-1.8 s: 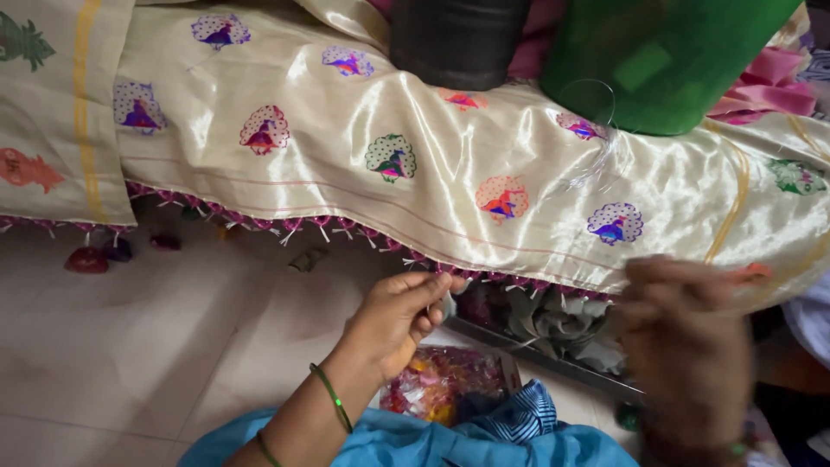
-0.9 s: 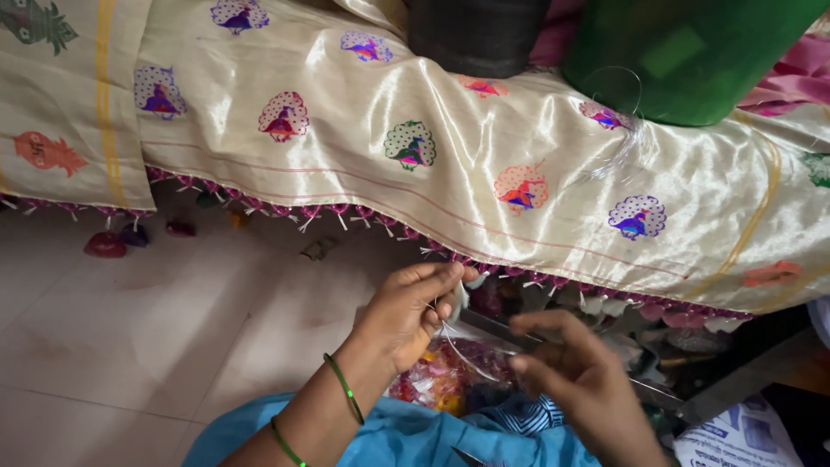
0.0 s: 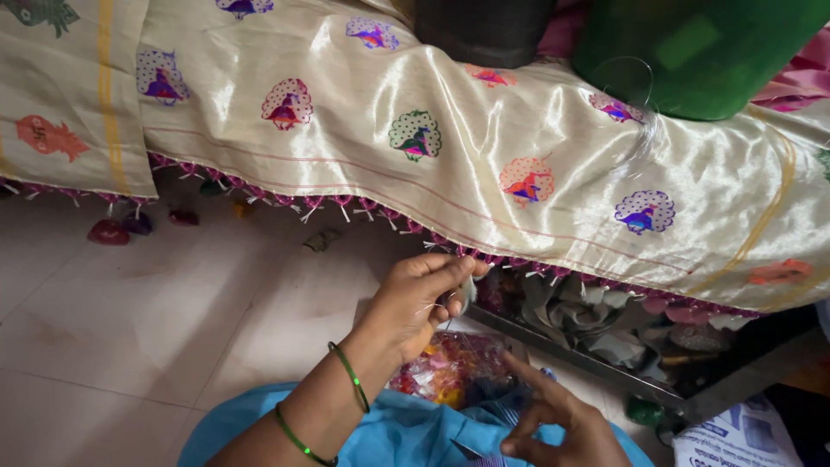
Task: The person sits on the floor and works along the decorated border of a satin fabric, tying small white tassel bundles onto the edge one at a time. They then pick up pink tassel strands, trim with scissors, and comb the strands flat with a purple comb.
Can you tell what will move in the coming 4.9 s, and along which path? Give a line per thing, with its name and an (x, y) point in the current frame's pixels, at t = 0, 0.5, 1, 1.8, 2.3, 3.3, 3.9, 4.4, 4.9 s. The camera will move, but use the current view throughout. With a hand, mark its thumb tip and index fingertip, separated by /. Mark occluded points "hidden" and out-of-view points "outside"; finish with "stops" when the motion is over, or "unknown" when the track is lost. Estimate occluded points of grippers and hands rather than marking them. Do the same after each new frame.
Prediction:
white tassel thread bundle: (467, 293) (469, 292) (446, 285) hidden hidden (419, 286) hidden hidden hidden
left hand: (464, 263)/(480, 274) (470, 263)/(483, 276) (455, 260)/(465, 274) (457, 274)/(452, 269) (438, 266)/(441, 260) (452, 279)/(450, 267) (452, 277)/(457, 276) (442, 278)/(440, 270) (458, 280)/(457, 277)
right hand: (506, 449)/(509, 354) (493, 358)/(505, 310) (530, 323)/(530, 307) (473, 258)/(461, 246) (439, 242)/(429, 231) (482, 278)/(458, 268) (469, 292)/(470, 272) (456, 261)/(436, 249) (480, 273)/(482, 266)

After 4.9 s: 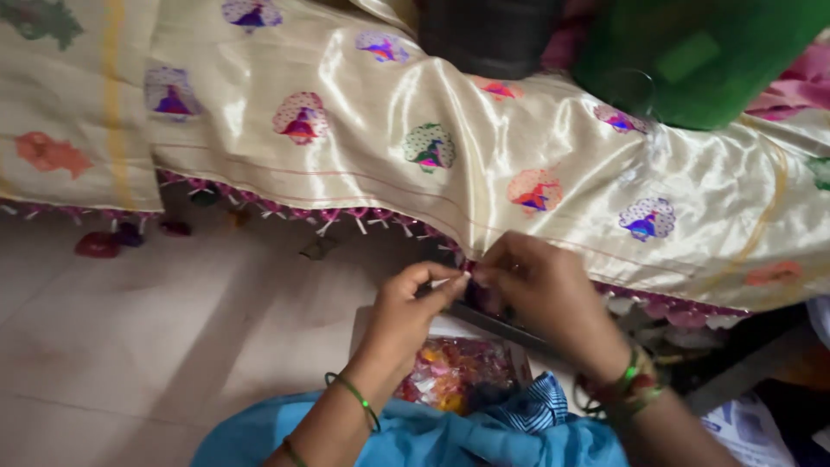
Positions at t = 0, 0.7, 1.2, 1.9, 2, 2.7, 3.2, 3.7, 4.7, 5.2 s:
left hand: (462, 284)/(461, 281) (464, 286)/(453, 289) (465, 286)/(454, 283) (462, 286)/(462, 285) (457, 283)/(459, 284) (458, 302)/(459, 294) (454, 290)/(463, 274) (444, 272)/(436, 275) (449, 278)/(452, 280) (460, 287)/(451, 282)
right hand: (484, 277)/(485, 270) (473, 275)/(469, 286) (473, 277)/(469, 279) (480, 286)/(476, 267) (476, 291)/(469, 268) (490, 265)/(488, 258) (479, 295)/(472, 296) (487, 299)/(470, 282) (468, 282)/(476, 248) (477, 290)/(474, 271)

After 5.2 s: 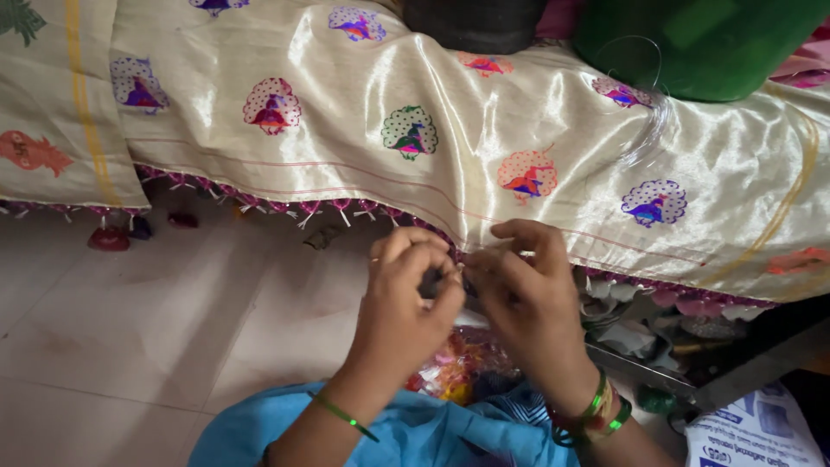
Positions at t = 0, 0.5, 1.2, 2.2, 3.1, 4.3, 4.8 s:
white tassel thread bundle: hidden (460, 280) (452, 291) (445, 271) (442, 269) (452, 282) (440, 295)
black-handled scissors: hidden hidden hidden outside (544, 392) (557, 326) (563, 336)
left hand: (456, 278)/(446, 272) (459, 283)/(453, 277) (437, 264)/(436, 264) (444, 272)/(440, 269) (425, 279)/(424, 279) (450, 288)/(459, 293) (443, 284)/(453, 291)
right hand: (474, 279)/(471, 260) (522, 273)/(529, 258) (493, 281)/(501, 282) unknown

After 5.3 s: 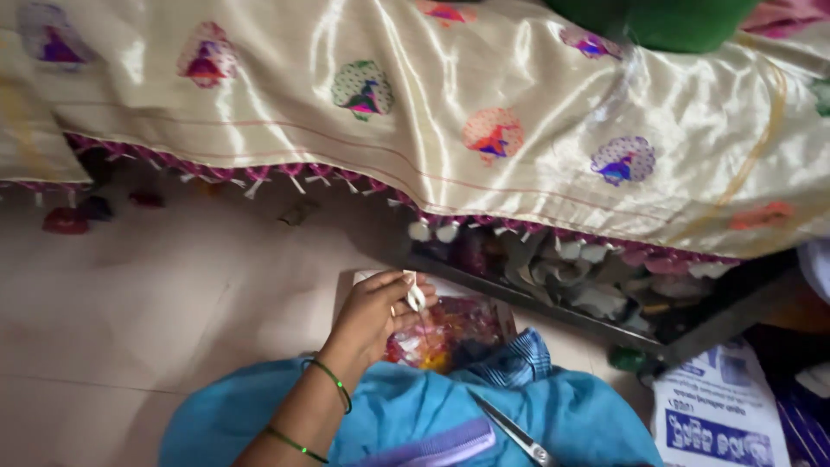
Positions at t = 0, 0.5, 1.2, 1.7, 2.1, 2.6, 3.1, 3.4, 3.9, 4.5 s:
left hand: (407, 279)/(420, 280) (407, 292)/(404, 278) (422, 317)/(425, 305) (399, 313)/(403, 307) (361, 312)/(361, 306) (458, 334)/(459, 328) outside outside outside outside

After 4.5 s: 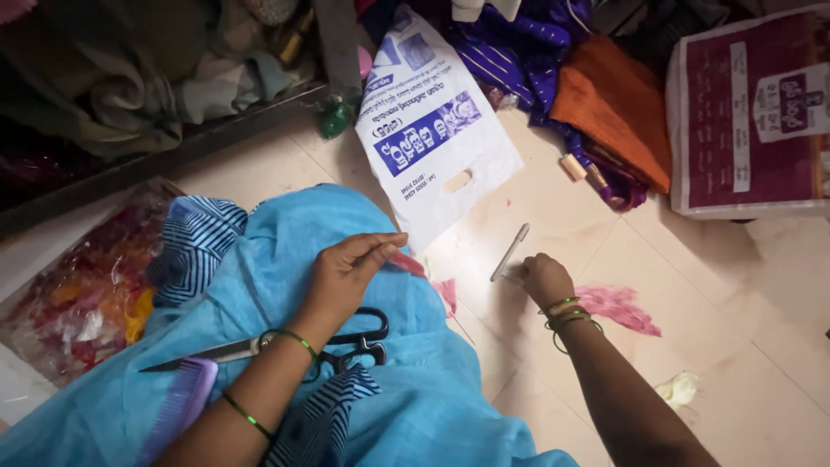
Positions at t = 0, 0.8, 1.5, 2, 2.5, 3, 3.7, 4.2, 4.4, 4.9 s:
purple comb: hidden hidden hidden (449, 281) (449, 281) hidden hidden (445, 234) (383, 250) (462, 207)
long pink thread bundle with needle: (407, 265) (408, 264) (417, 265) (366, 231) (357, 235) (338, 242) (315, 251) (304, 271) (305, 272) (316, 280)
small pink thread bundle: (446, 296) (446, 296) (450, 287) (485, 301) stops
left hand: (391, 250)/(401, 239) (392, 249)/(401, 238) (387, 249)/(400, 234) (302, 197)/(324, 179) (309, 199)/(314, 184) (334, 242)/(340, 233) (197, 265)/(220, 254) (174, 289)/(195, 282) (188, 290)/(207, 293) (211, 300)/(218, 308)
right hand: (521, 271)/(527, 272) (454, 322)/(463, 319) (457, 294)/(461, 257) (526, 276)/(531, 263) (361, 329)/(337, 307) (356, 265)/(345, 245) (431, 298)/(426, 275) (450, 279)/(455, 266) (420, 287)/(417, 267) (477, 246)/(482, 241)

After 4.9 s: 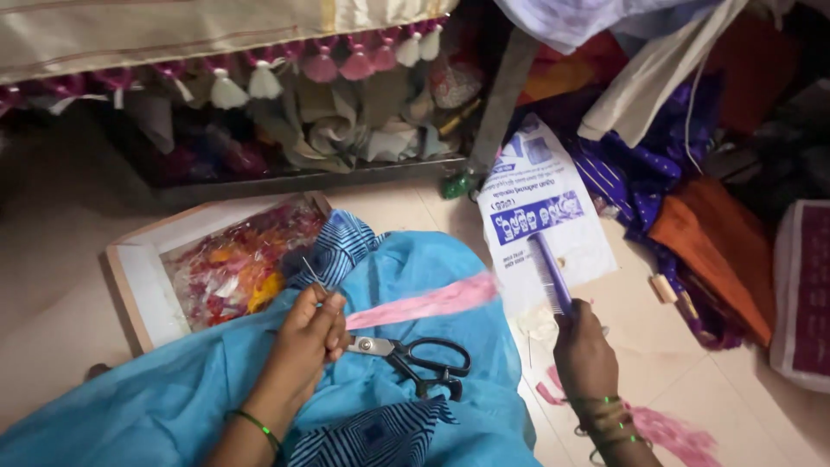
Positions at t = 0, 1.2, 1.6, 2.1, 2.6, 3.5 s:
long pink thread bundle with needle: (421, 305) hidden hidden (423, 160) (351, 181) (336, 158)
left hand: (338, 297)/(340, 306) (300, 284)/(289, 273) (289, 272)/(292, 250) (302, 178)/(291, 156) (335, 123)/(339, 126) (338, 134)/(328, 137)
right hand: (562, 317)/(567, 314) (458, 320)/(427, 305) (287, 247)/(280, 236) (483, 52)/(472, 50) (365, 136)/(353, 112) (337, 114)/(327, 88)

